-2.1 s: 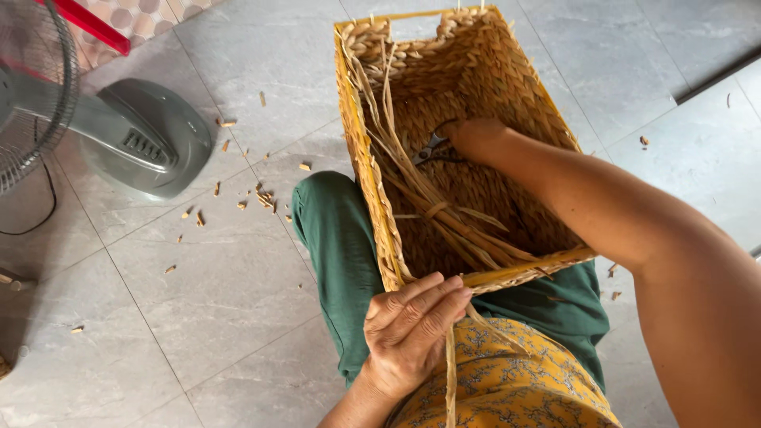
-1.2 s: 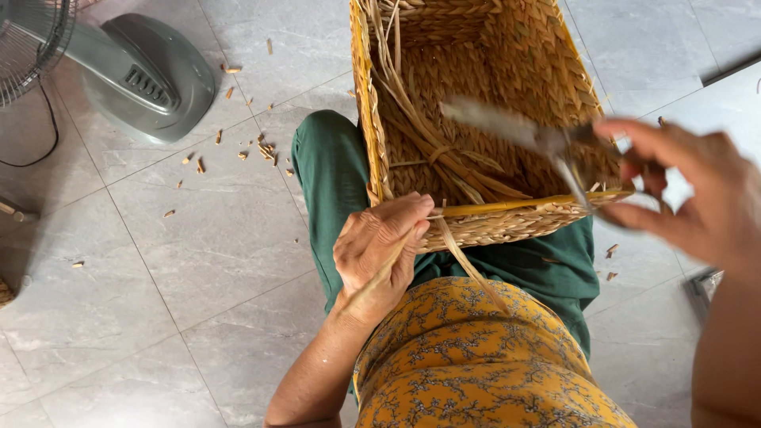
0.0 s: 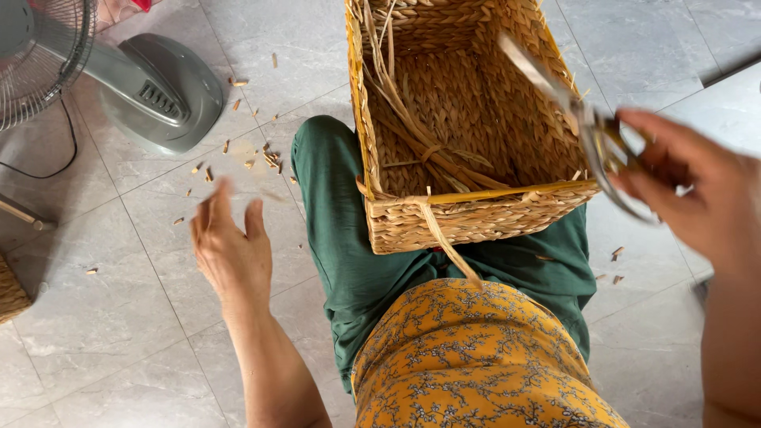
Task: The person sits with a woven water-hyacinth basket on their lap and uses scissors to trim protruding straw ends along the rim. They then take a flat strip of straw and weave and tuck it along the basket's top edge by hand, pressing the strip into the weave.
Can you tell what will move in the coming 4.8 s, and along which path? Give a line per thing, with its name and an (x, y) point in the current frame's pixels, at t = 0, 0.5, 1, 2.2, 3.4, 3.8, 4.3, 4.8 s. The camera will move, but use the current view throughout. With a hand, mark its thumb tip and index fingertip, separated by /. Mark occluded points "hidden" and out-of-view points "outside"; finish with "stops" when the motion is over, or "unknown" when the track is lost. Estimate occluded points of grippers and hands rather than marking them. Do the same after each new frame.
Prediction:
metal scissors: (583, 117) (491, 78) (472, 108) hidden hidden hidden (478, 119) (478, 119)
flat straw strip: (448, 247) (448, 247) (446, 244) (450, 117) (432, 153) (425, 175) (430, 172) (481, 262)
left hand: (249, 205)/(212, 182) (396, 214)/(396, 187) (420, 209)/(418, 197) (433, 203)/(426, 195) (427, 210)/(411, 200) (425, 213)/(409, 184) (414, 195)/(412, 192) (424, 188)/(415, 192)
right hand: (617, 180)/(621, 121) (506, 95)/(507, 69) (486, 114)/(475, 87) (438, 146)/(439, 133) (431, 121)/(417, 122) (423, 156)/(416, 165) (447, 223)/(438, 205) (502, 248)/(486, 238)

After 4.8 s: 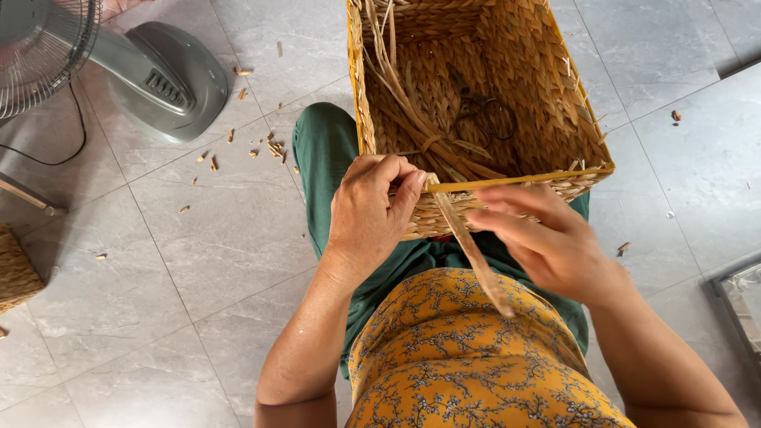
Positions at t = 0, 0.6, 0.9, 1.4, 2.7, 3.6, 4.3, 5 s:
flat straw strip: (471, 250) (481, 270) (490, 258) (449, 128) (424, 155) (465, 232) (457, 203) (482, 185)
left hand: (419, 177)/(410, 181) (423, 189)/(426, 180) (413, 192)/(428, 181) (430, 194)/(423, 185) (429, 185)/(417, 183) (433, 178)/(417, 184) (421, 194)/(435, 187) (439, 186)/(445, 183)
right hand: (495, 237)/(478, 227) (464, 260)/(460, 248) (449, 221)/(441, 213) (458, 117)/(444, 99) (430, 145)/(415, 150) (498, 273)/(500, 267) (483, 219)/(480, 213) (514, 184)/(505, 186)

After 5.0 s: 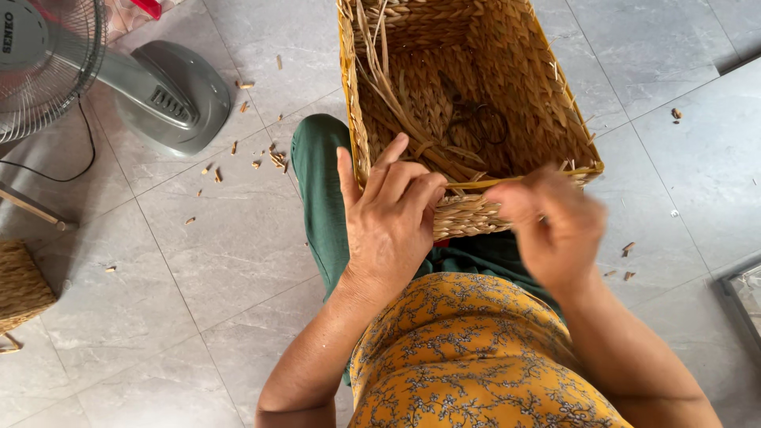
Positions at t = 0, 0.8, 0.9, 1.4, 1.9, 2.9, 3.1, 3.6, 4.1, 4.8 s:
flat straw strip: (473, 187) (486, 186) (484, 163) (467, 164) (470, 209) (472, 195) (478, 203) (501, 153) (482, 192) (494, 160)
left hand: (432, 189)/(437, 186) (449, 193)/(440, 187) (448, 182)/(440, 186) (451, 175)/(434, 188) (451, 201)/(450, 186) (463, 191)/(456, 190) (459, 201)/(470, 179) (482, 173)/(468, 173) (471, 184)/(474, 181) (486, 171)/(472, 179)
right hand: (505, 185)/(496, 187) (521, 187)/(504, 194) (554, 175)/(520, 176) (465, 212)/(475, 156) (491, 215)/(481, 230) (476, 204)/(465, 201) (495, 212)/(483, 220) (507, 207)/(497, 194) (486, 202)/(482, 195) (556, 181)/(553, 177)

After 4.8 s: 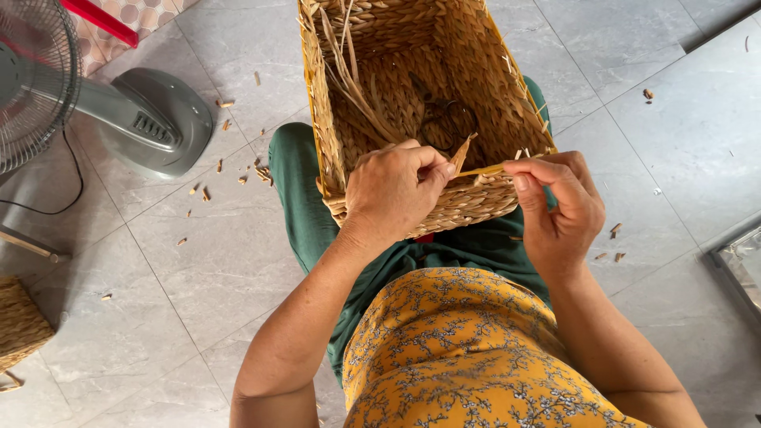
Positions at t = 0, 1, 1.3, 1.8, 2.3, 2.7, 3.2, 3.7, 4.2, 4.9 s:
woven water-hyacinth basket: (421, 105) (421, 107) (420, 111) (423, 109) (422, 101) (421, 88) (424, 75) (424, 78) (423, 80) (425, 88)
flat straw strip: (460, 155) (460, 184) (475, 170) (433, 176) (440, 182) (436, 184) (437, 186) (435, 181) (442, 174) (452, 165)
long flat straw strip: hidden hidden hidden hidden hidden hidden (342, 34) outside (515, 50) (615, 144)
left hand: (453, 166)/(441, 175) (456, 192)/(462, 173) (458, 169)/(453, 164) (375, 187)/(374, 155) (384, 189)/(369, 175) (368, 97)/(369, 98) (352, 114)/(352, 106) outside/(338, 8) (447, 159)/(449, 156) (448, 216)/(443, 214)
right hand: (518, 169)/(516, 166) (485, 182)/(474, 194) (473, 189)/(487, 160) (455, 161)/(463, 169) (456, 171)/(465, 178) (456, 171)/(462, 175) (454, 172)/(460, 173) (453, 167)/(459, 167) (466, 159)/(468, 154) (636, 134)/(618, 137)

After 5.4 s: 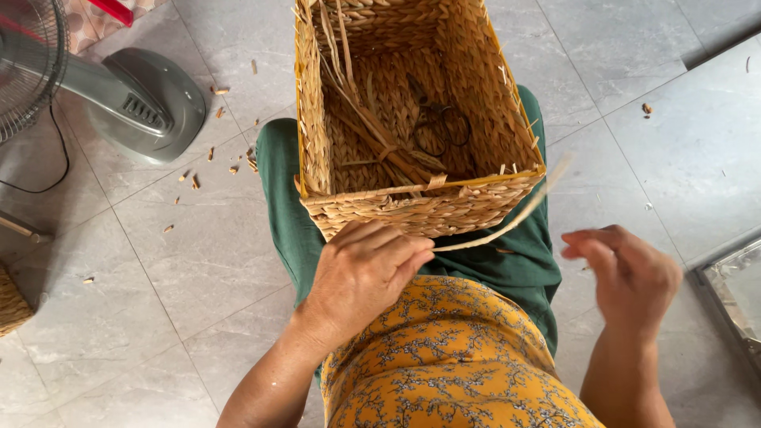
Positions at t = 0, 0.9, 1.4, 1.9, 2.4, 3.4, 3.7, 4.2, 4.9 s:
flat straw strip: (435, 182) (443, 194) (447, 200) (447, 201) hidden hidden hidden hidden hidden
long flat straw strip: (505, 228) (458, 203) (505, 207) (521, 189) (477, 192) (462, 174) (447, 155) (514, 101) (481, 213)
left hand: (431, 258)/(422, 248) (436, 196)/(430, 189) (432, 192)/(447, 183) (435, 202)/(442, 182) (441, 194)/(443, 186) (445, 183)/(444, 177) (449, 191)/(440, 182) (451, 194)/(439, 191) (441, 193)/(448, 185)
right hand: (575, 228)/(572, 226) (458, 217)/(463, 205) (508, 219)/(514, 212) (489, 204)/(501, 204) (453, 212)/(450, 200) (481, 175)/(481, 163) (446, 141)/(443, 138) (497, 151)/(502, 160) (512, 225)/(502, 236)

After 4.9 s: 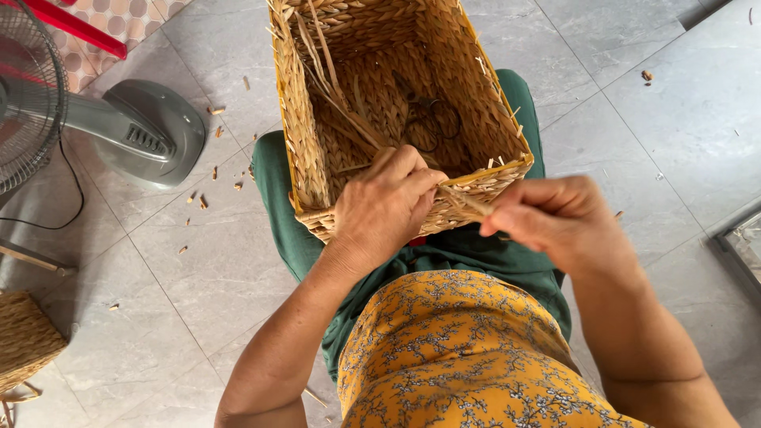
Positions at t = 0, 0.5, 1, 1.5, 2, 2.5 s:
long flat straw strip: (473, 204) (456, 80) (445, 189) (441, 184) (541, 157) (483, 103)
right hand: (505, 214)/(497, 226) (573, 42)/(520, 48) (466, 212)/(460, 201) (444, 219)/(434, 203) (585, 126)/(561, 155) (577, 91)/(528, 104)

